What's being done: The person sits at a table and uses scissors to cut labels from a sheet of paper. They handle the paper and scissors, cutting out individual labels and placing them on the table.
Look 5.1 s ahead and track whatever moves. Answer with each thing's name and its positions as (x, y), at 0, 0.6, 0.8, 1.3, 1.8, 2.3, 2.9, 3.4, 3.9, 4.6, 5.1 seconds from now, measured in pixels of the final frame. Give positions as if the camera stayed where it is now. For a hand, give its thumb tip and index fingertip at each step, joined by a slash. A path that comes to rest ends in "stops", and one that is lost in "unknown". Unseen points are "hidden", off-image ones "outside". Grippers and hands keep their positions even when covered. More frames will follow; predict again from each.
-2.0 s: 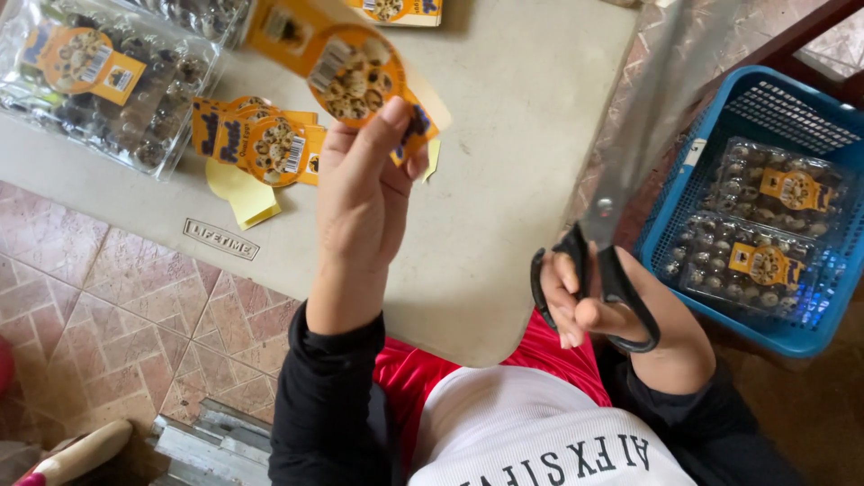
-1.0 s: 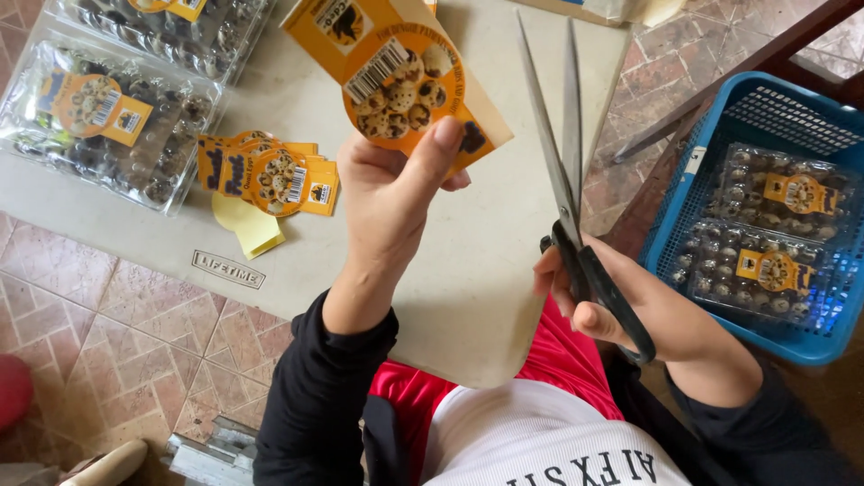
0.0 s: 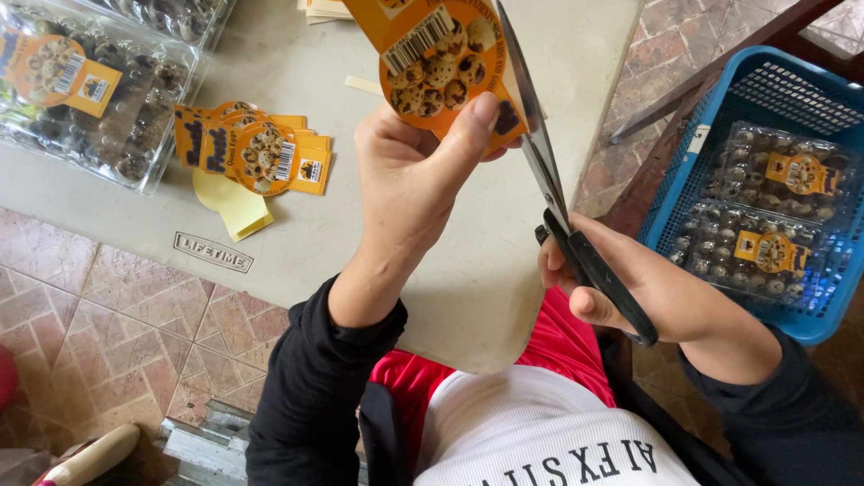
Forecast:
right hand: (577, 299)/(552, 274) (580, 296)/(563, 279) (579, 296)/(563, 278) (577, 294)/(566, 278) (576, 291)/(565, 278) (570, 286)/(569, 279) (569, 282)/(570, 277) (568, 284)/(572, 281) (564, 286)/(572, 282) stops

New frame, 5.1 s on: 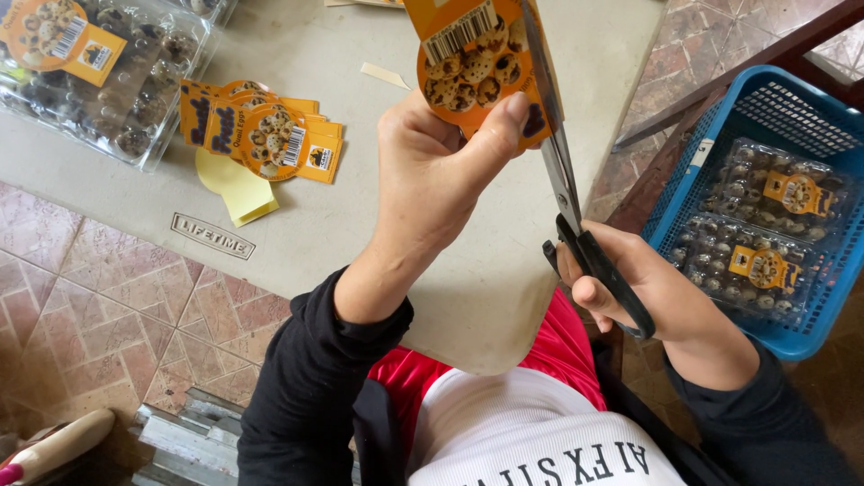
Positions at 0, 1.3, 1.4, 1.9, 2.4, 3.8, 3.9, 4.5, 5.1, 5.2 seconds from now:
orange quail egg label: (477, 54) (497, 67) (497, 67) (504, 73) (502, 71) (503, 105) (505, 106) (516, 113) stops
left hand: (521, 103)/(523, 103) (536, 119)/(544, 113) (536, 119)/(544, 115) (542, 126)/(549, 130) (541, 125)/(548, 122) (540, 121)/(549, 116) (542, 125)/(551, 108) (549, 127)/(556, 95) stops
right hand: (579, 291)/(582, 288) (584, 290)/(579, 282) (583, 291)/(578, 282) (587, 292)/(574, 281) (584, 289)/(572, 278) (597, 304)/(573, 290) (595, 302)/(569, 288) stops

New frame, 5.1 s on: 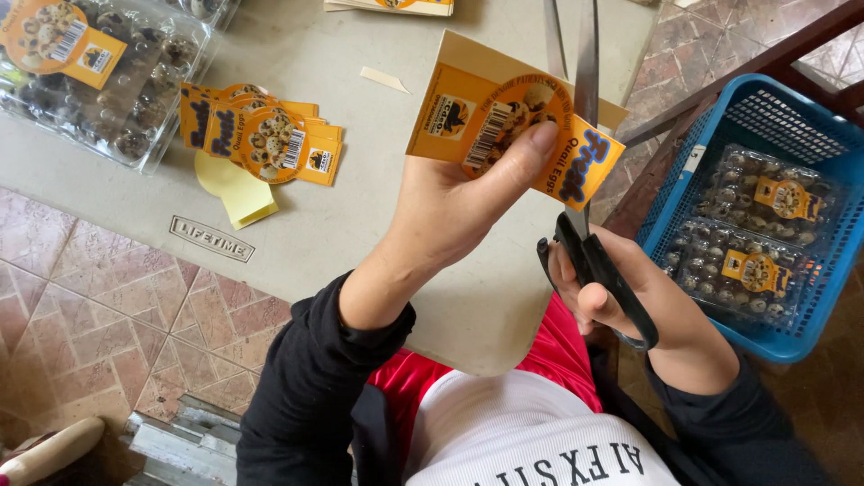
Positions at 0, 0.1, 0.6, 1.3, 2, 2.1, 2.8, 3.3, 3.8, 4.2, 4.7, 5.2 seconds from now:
orange quail egg label: (514, 119) (516, 119) (512, 120) (507, 125) (511, 132) (509, 132) (504, 120) outside (402, 7) (411, 4) (425, 24) (413, 47)
black-handled scissors: (576, 203) (577, 202) (577, 207) (576, 213) (576, 214) (575, 214) (574, 205) (487, 104) (477, 92) (481, 105) (486, 112) (482, 139)
left hand: (545, 134)/(552, 103) (545, 135)/(551, 101) (543, 138)/(547, 101) (540, 144)/(549, 114) (542, 151)/(552, 124) (541, 151)/(551, 125) (534, 140)/(547, 108) outside outside outside (453, 8)/outside (458, 32)/(448, 20)
right hand: (591, 298)/(572, 287) (591, 299)/(572, 287) (593, 301)/(576, 285) (590, 302)/(580, 290) (593, 303)/(575, 287) (592, 304)/(578, 288) (588, 296)/(571, 283) (491, 209)/(482, 197) (510, 167)/(481, 193) (515, 180)/(481, 204) (512, 182)/(481, 205) (501, 217)/(470, 230)

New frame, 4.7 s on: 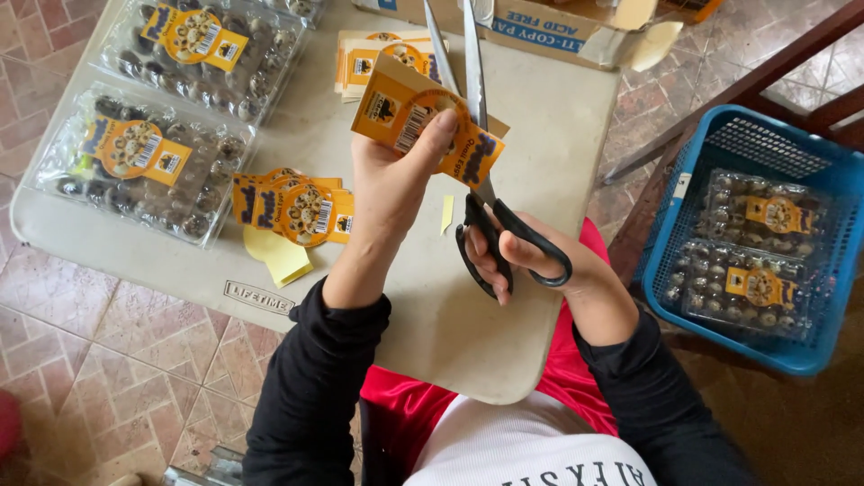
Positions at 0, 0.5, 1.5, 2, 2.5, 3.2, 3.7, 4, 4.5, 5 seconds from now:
orange quail egg label: (428, 123) (420, 140) (432, 161) (428, 162) (430, 163) (428, 163) (425, 164) stops
black-handled scissors: (481, 184) (481, 199) (504, 213) (499, 214) (500, 216) (500, 215) (503, 217) (507, 221) stops
left hand: (448, 113)/(446, 97) (454, 128)/(446, 117) (461, 156)/(457, 139) (460, 157)/(456, 143) (459, 159)/(456, 140) (459, 158)/(455, 144) (459, 157)/(454, 148) (457, 161)/(454, 147) (457, 173)/(456, 157) (446, 167)/(451, 167)
right hand: (505, 240)/(484, 253) (501, 263)/(478, 273) (508, 288)/(503, 282) (510, 292)/(499, 286) (514, 294)/(499, 289) (514, 293)/(503, 285) (519, 292)/(512, 286) (521, 296)/(520, 289) (525, 295)/(527, 292) (526, 295)/(539, 290)

